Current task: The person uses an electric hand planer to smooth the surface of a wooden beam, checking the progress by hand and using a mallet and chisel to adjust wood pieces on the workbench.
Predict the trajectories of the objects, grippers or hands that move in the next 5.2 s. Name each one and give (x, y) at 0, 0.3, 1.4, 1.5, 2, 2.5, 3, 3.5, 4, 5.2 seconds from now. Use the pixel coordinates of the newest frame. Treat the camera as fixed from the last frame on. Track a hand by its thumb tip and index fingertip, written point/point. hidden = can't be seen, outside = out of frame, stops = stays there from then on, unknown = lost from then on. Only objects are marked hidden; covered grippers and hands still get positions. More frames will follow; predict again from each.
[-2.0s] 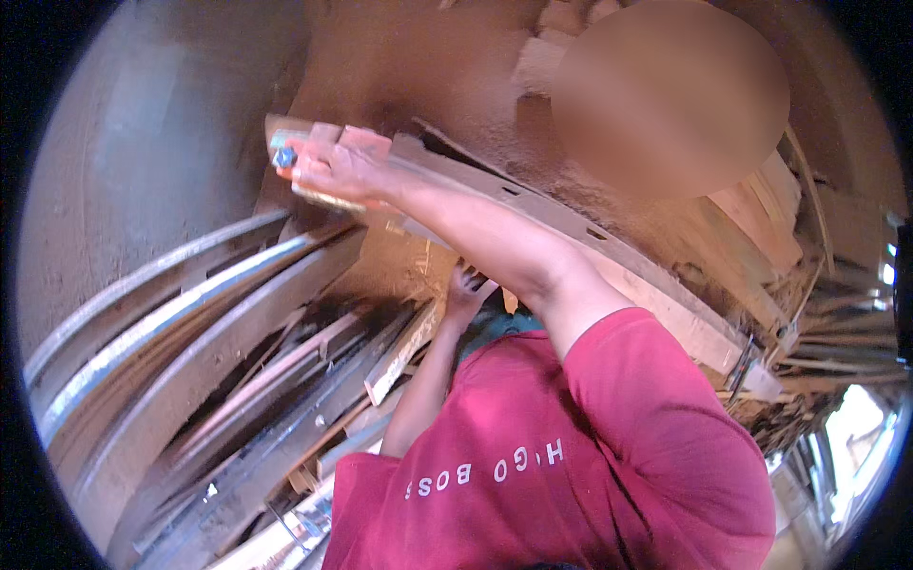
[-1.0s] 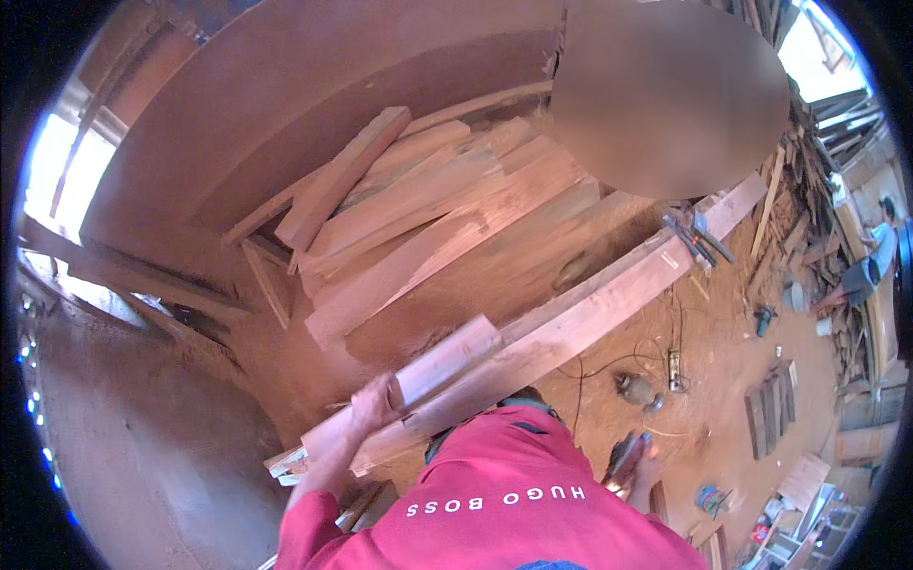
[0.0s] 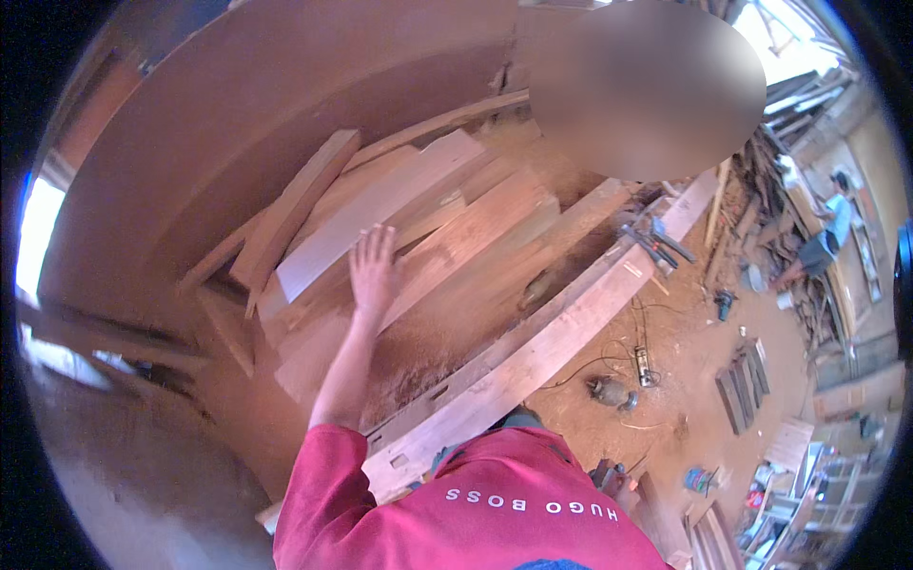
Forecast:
orange electric hand planer: (609, 479) (592, 518) (634, 362) (611, 336) (577, 295) (568, 277) (599, 266) stops
smooth planed wood piece: (378, 214) (372, 199) (358, 167) (358, 167) (358, 167) (358, 167) (358, 167) (358, 167) hidden hidden
left hand: (403, 263)/(396, 234) (354, 216)/(354, 192) (452, 368)/(443, 357) (433, 407)/(422, 399) (418, 461)/(411, 463) (441, 426)/(431, 432) (492, 432)/(480, 434) (563, 390)/(551, 386) (696, 387)/(688, 382) (756, 383)/(749, 382)
right hand: (627, 476)/(623, 481) (598, 505)/(598, 514) (635, 386)/(639, 367) (627, 359)/(623, 342) (595, 292)/(585, 284) (583, 280)/(583, 265) (580, 518)/(582, 515) (623, 503)/(621, 502) (697, 493)/(693, 495) (775, 397)/(774, 396)

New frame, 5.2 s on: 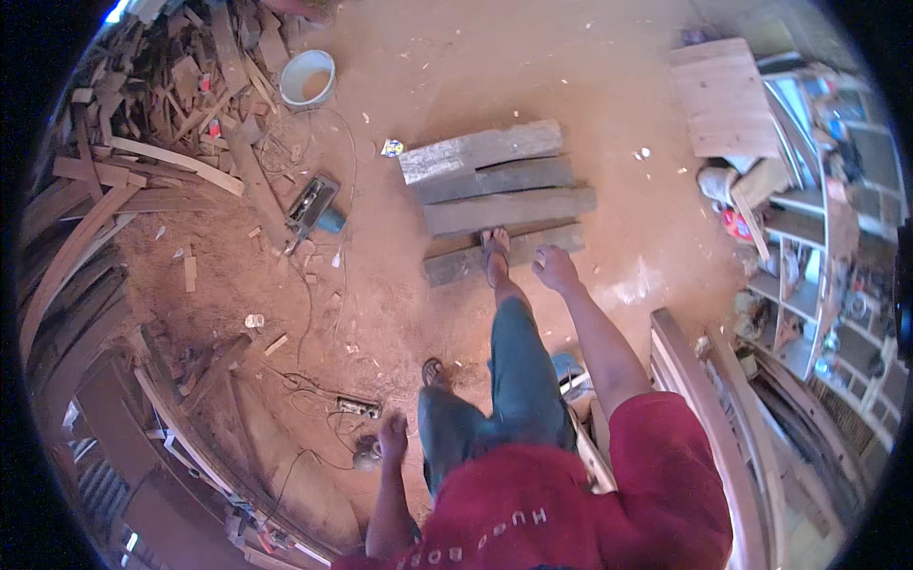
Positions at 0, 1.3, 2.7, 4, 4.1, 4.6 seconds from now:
weathered gray wood piece: (481, 150) (446, 251) outside outside outside outside
left hand: (405, 420)/(400, 417) (486, 363)/(464, 349) outside outside outside outside
right hand: (532, 264)/(538, 247) (472, 273)/(434, 222) outside outside outside outside

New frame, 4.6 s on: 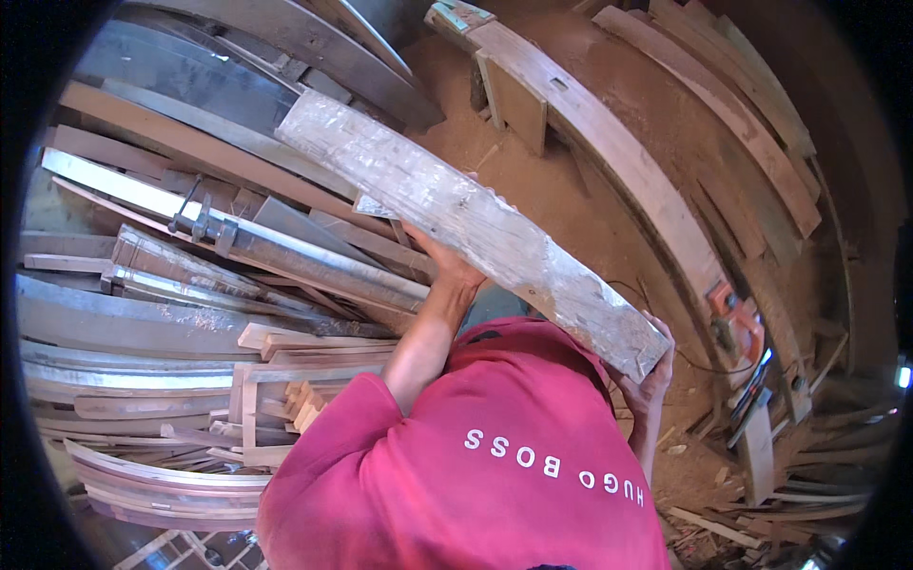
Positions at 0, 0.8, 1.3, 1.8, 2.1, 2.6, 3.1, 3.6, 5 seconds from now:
weathered gray wood piece: (478, 228) (608, 82) (579, 65) (556, 35) (549, 24) (683, 83) (663, 147) (648, 130) (628, 122)
wooden-handled chisel: (762, 353) (762, 353) (762, 353) (762, 353) (762, 353) (762, 353) (762, 353) (762, 353) (628, 166)
left hand: (417, 200)/(461, 175) (536, 46)/(573, 56) (516, 39)/(558, 47) (509, 14)/(558, 18) outside/(557, 8) (654, 46)/(650, 55) (677, 152)/(675, 147) (633, 125)/(660, 115) (677, 178)/(676, 159)
right hand: (602, 360)/(652, 314) (701, 179)/(716, 182) (670, 170)/(703, 158) (669, 163)/(699, 161) (654, 152)/(684, 147) (668, 68)/(681, 82) (676, 163)/(660, 171) (776, 316)/(776, 321) (736, 408)/(743, 410)

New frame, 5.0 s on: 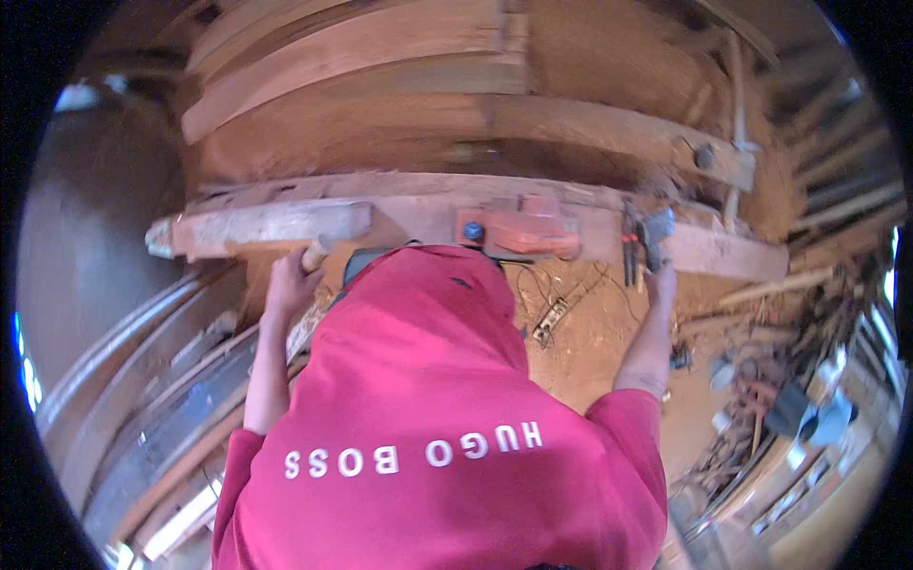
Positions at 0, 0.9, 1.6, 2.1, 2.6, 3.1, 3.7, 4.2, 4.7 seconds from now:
wooden-handled chisel: (315, 254) (438, 195) (436, 200) (440, 199) (429, 194) (437, 196) (435, 208) (308, 166) (320, 194)
hatchet-shaped mallet with dark handle: (655, 234) (501, 285) (413, 290) (391, 278) (291, 361) (297, 305) (355, 261) (357, 259) (238, 236)
left hand: (320, 272)/(307, 250) (396, 220)/(380, 206) (380, 228)/(363, 213) (378, 227)/(362, 213) (372, 224)/(356, 211) (374, 222)/(358, 213) (381, 229)/(364, 222) (260, 178)/(256, 175) (276, 191)/(277, 204)
right hand: (640, 266)/(652, 258) (500, 282)/(513, 270) (433, 293)/(442, 289) (415, 289)/(428, 277) (345, 295)/(356, 292) (336, 275)/(359, 270) (386, 273)/(396, 254) (385, 271)/(399, 266) (287, 250)/(303, 236)

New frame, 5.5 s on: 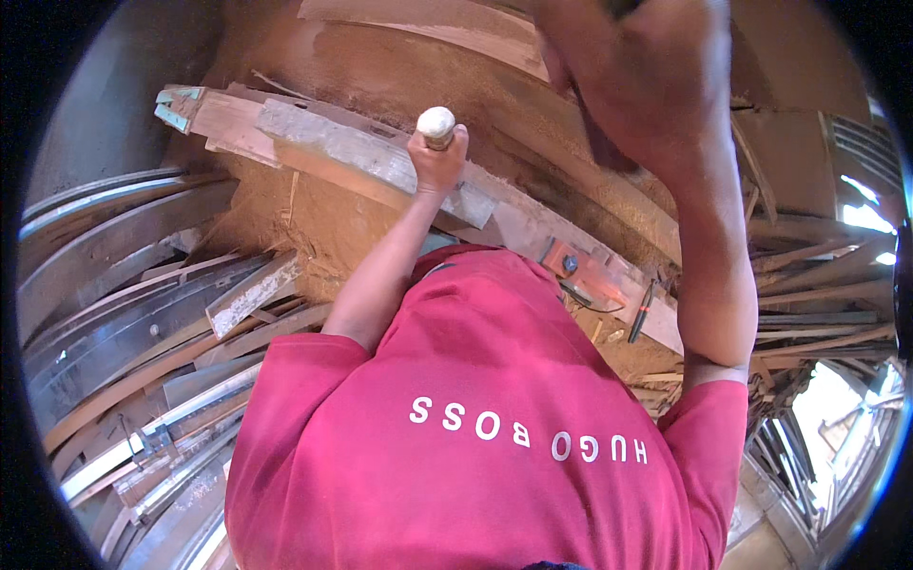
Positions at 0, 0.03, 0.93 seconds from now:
wooden-handled chisel: (438, 145) (437, 145) (422, 131)
hatchet-shaped mallet with dark handle: (606, 135) (589, 122) (518, 110)
left hand: (459, 126)/(453, 126) (459, 126)/(453, 127) (432, 113)/(427, 121)
right hand: outside (480, 9)/outside (513, 166)/(529, 137)

